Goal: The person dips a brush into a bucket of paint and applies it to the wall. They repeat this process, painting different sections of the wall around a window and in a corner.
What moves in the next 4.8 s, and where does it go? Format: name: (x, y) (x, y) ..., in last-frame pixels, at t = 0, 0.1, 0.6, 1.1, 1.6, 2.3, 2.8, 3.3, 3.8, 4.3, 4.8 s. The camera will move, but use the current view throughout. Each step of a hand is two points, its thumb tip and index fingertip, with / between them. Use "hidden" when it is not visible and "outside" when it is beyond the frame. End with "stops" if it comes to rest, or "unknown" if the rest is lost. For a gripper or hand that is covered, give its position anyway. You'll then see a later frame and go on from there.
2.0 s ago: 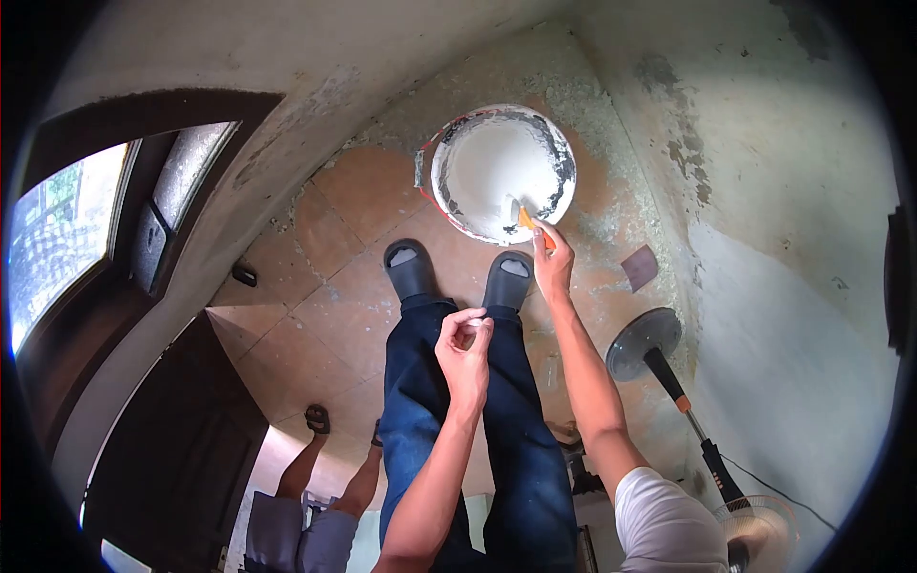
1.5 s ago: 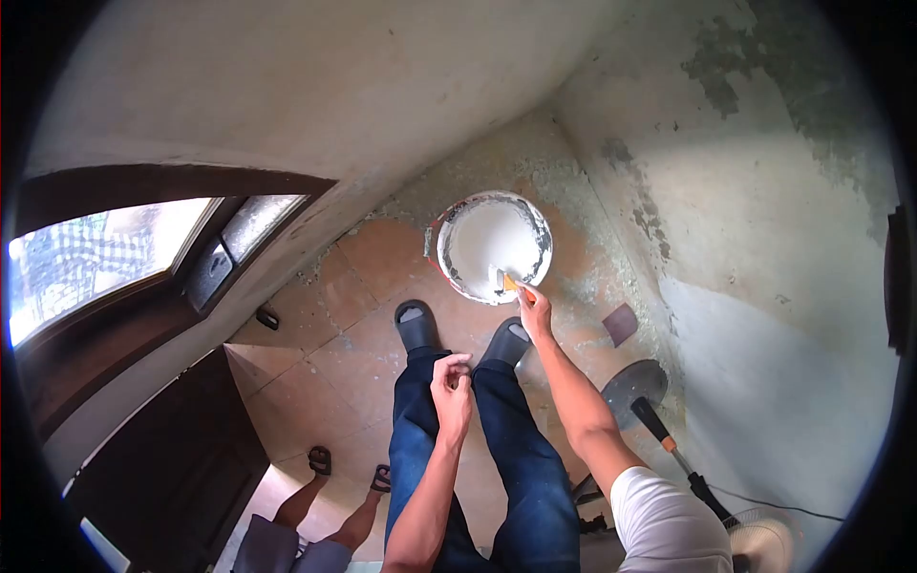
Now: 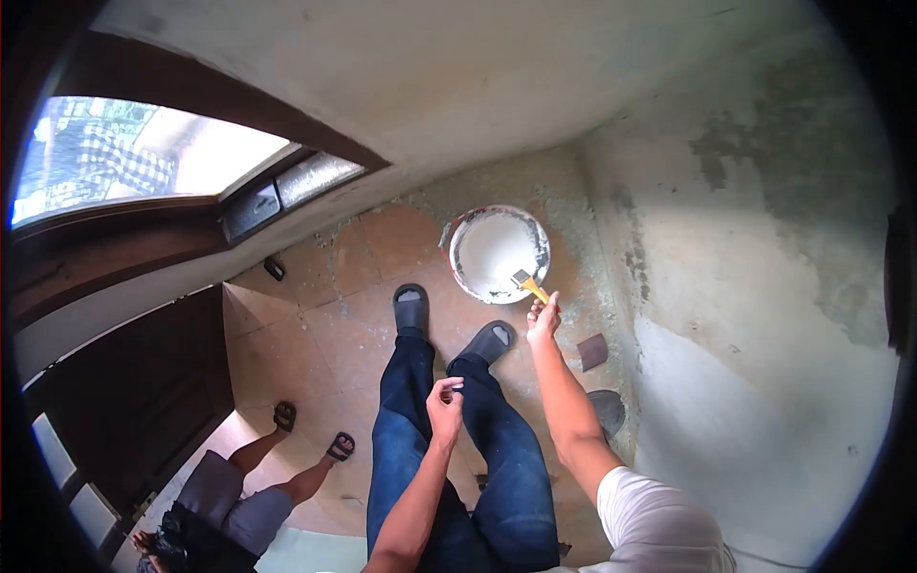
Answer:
paintbrush with yellow and orange handle: (534, 288) (544, 294) (642, 321) hidden hidden hidden hidden hidden hidden hidden hidden
left hand: (459, 392)/(461, 379) (462, 394)/(463, 383) (407, 487)/(418, 472) unknown
right hand: (558, 288)/(542, 286) (573, 297)/(553, 294) (660, 314)/(651, 346) unknown

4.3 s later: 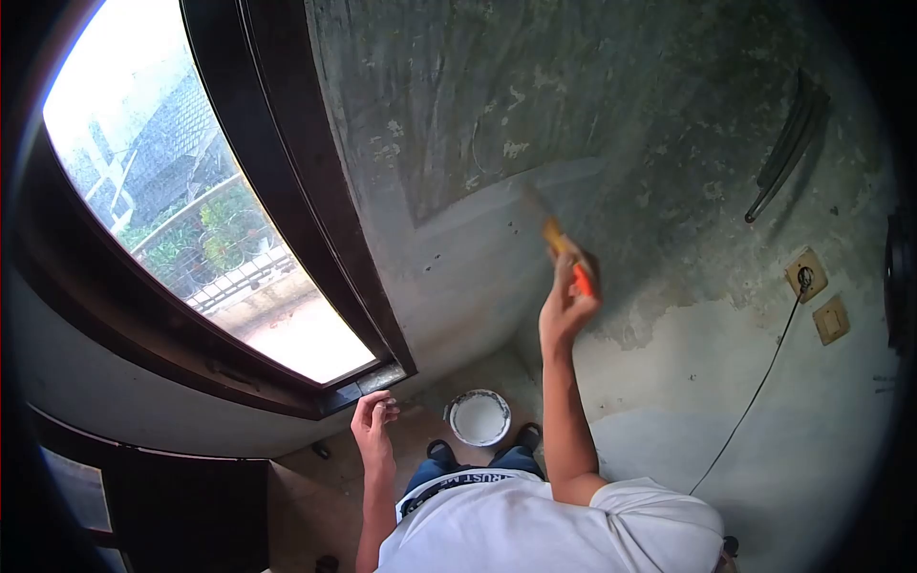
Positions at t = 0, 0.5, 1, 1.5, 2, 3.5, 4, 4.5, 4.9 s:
paintbrush with yellow and orange handle: (556, 238) (522, 235) (548, 239) (490, 248) (472, 260) (641, 201) (620, 198) (545, 229) (608, 190)
left hand: (384, 402)/(388, 395) (404, 392)/(410, 386) (384, 393)/(391, 388) (375, 396)/(381, 390) (383, 391)/(389, 386) (481, 354)/(485, 351) (485, 354)/(488, 351) (470, 360)/(474, 359) (427, 413)/(435, 408)
right hand: (562, 250)/(560, 236) (530, 250)/(538, 236) (549, 253)/(550, 241) (506, 260)/(505, 249) (496, 267)/(495, 253) (636, 214)/(642, 202) (626, 209)/(631, 195) (558, 240)/(555, 224) (610, 204)/(615, 190)

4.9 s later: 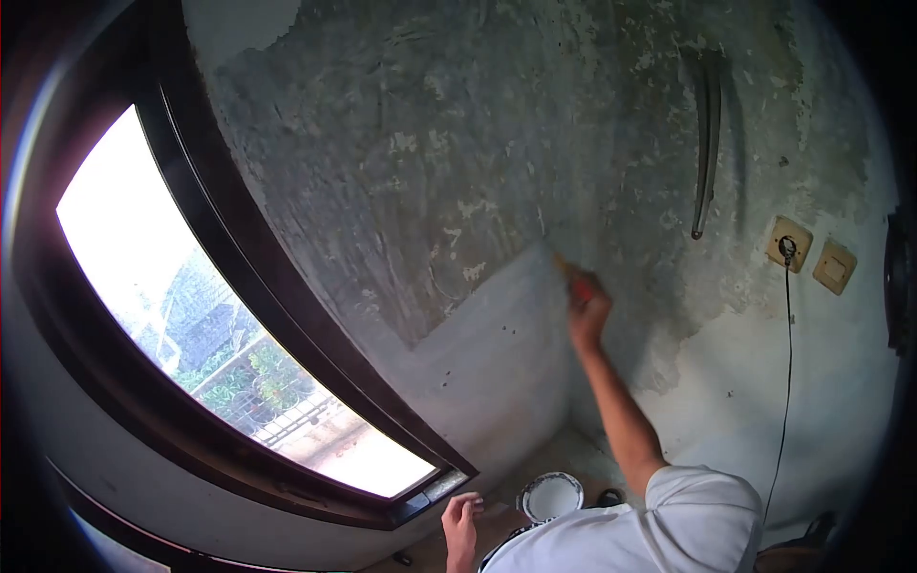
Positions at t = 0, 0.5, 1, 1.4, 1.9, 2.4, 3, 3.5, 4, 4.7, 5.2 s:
paintbrush with yellow and orange handle: (567, 271) (524, 291) (398, 391) (425, 378) (519, 309) (464, 329) (392, 382) (415, 356) (488, 314) (465, 327) (491, 310)
left hand: (469, 501)/(476, 496) (430, 493)/(436, 487) (409, 508)/(413, 502) (426, 504)/(431, 499) (414, 512)/(418, 505) (411, 504)/(415, 498) (417, 508)/(422, 501) (407, 520)/(413, 513) (434, 510)/(440, 505) (420, 517)/(425, 511) (425, 510)/(431, 504)
right hand: (574, 282)/(573, 268) (540, 300)/(539, 293) (410, 413)/(405, 396) (432, 392)/(430, 381) (527, 321)/(528, 311) (478, 339)/(479, 331) (407, 395)/(403, 386) (420, 374)/(419, 363) (497, 324)/(498, 315) (468, 342)/(468, 330) (487, 320)/(489, 312)

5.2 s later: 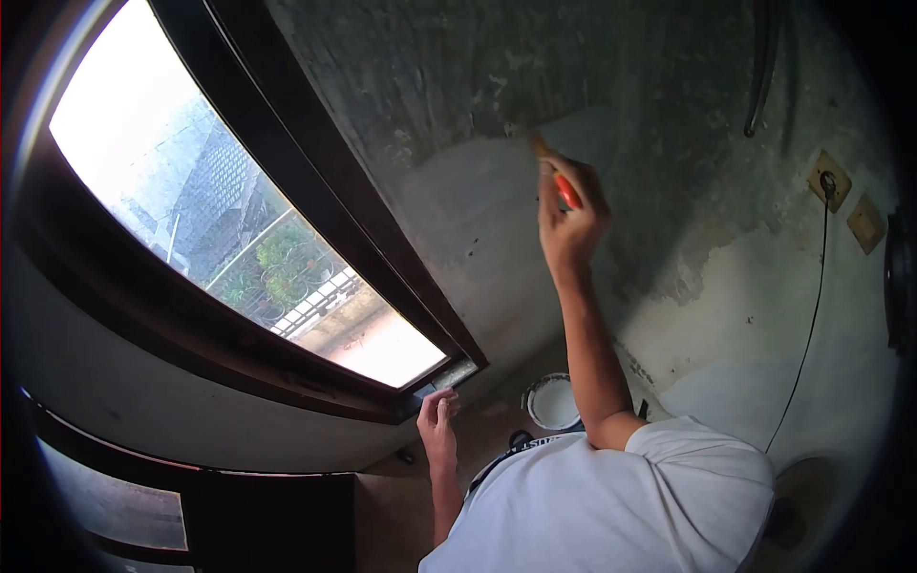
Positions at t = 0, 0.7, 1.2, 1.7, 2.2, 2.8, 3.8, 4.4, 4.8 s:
paintbrush with yellow and orange handle: (545, 155) (629, 127) (623, 117) (599, 120) (618, 121) (630, 117) (647, 127) (646, 152) (641, 165)
left hand: (444, 396)/(449, 389) (457, 383)/(463, 378) (514, 355)/(521, 352) (540, 343)/(545, 339) (523, 355)/(527, 352) (567, 332)/(570, 334) stops
right hand: (539, 166)/(543, 156) (632, 132)/(634, 123) (625, 133)/(630, 120) (610, 131)/(610, 122) (618, 141)/(621, 130) (639, 128)/(641, 117) (650, 137)/(652, 128) (651, 165)/(652, 152) (646, 177)/(648, 163)

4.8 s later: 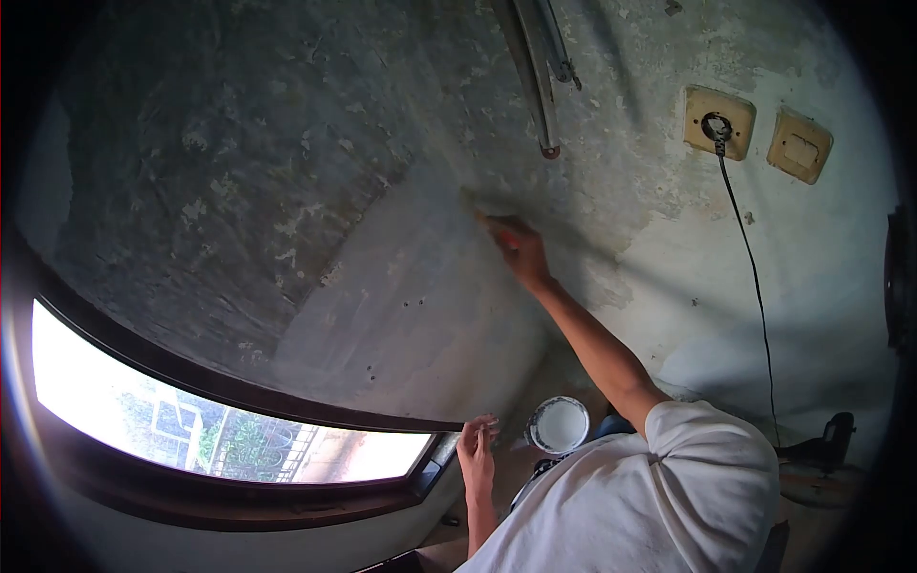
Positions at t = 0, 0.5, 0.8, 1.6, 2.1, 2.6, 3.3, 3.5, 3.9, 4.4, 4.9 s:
paintbrush with yellow and orange handle: (486, 222) (485, 230) (480, 220) (496, 248) (492, 250) (478, 247) (448, 297) (461, 254) (363, 352) (330, 406) (397, 243)
left hand: (484, 422)/(491, 420) (487, 414)/(495, 413) (486, 413)/(493, 413) (469, 427)/(477, 421) (467, 430)/(474, 424) (457, 427)/(464, 420) (456, 431)/(463, 424) (449, 450)/(455, 443) (429, 451)/(435, 444) (421, 466)/(425, 459) (428, 464)/(432, 457)
right hand: (497, 231)/(492, 217) (494, 237)/(490, 221) (489, 235)/(486, 217) (503, 257)/(501, 246) (500, 248)/(499, 241) (492, 259)/(486, 244) (465, 306)/(463, 296) (470, 269)/(470, 257) (381, 357)/(383, 345) (346, 401)/(343, 386) (409, 253)/(411, 241)

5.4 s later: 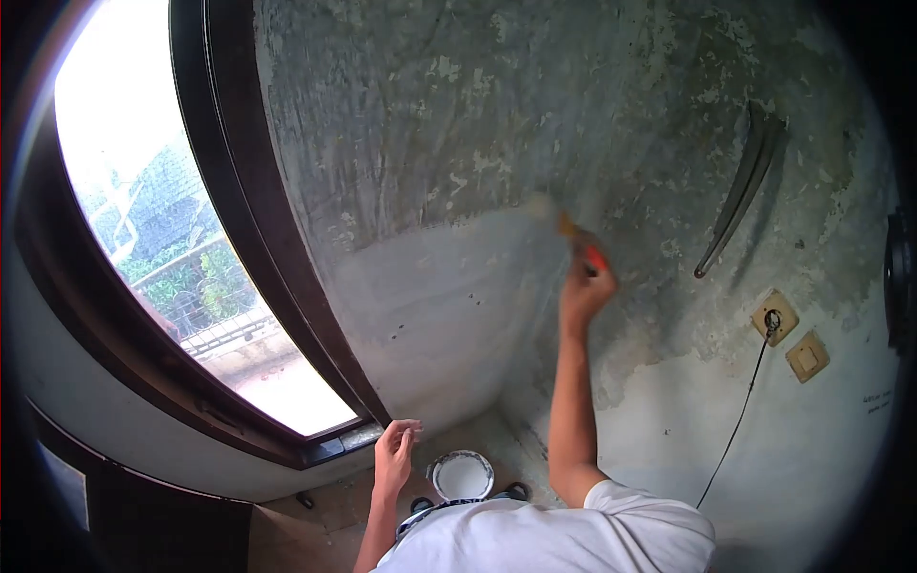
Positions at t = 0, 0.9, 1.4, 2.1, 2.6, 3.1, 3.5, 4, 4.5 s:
paintbrush with yellow and orange handle: (569, 231) (483, 260) (325, 318) (418, 396) (544, 483) (511, 522) (538, 550) (478, 496) (462, 477)
left hand: (410, 428)/(418, 425) (380, 464)/(388, 461) (354, 456)/(363, 453) (372, 471)/(378, 469) (361, 546)/(362, 547) (400, 531)/(403, 529) (438, 547)/(442, 548) (445, 528)/(450, 527) (455, 521)/(460, 521)
right hand: (580, 243)/(584, 235) (483, 281)/(487, 268) (331, 351)/(326, 339) (449, 397)/(440, 392) (562, 486)/(548, 487) (528, 524)/(520, 526) (549, 551)/(536, 550) (484, 491)/(480, 496) (459, 475)/(462, 475)

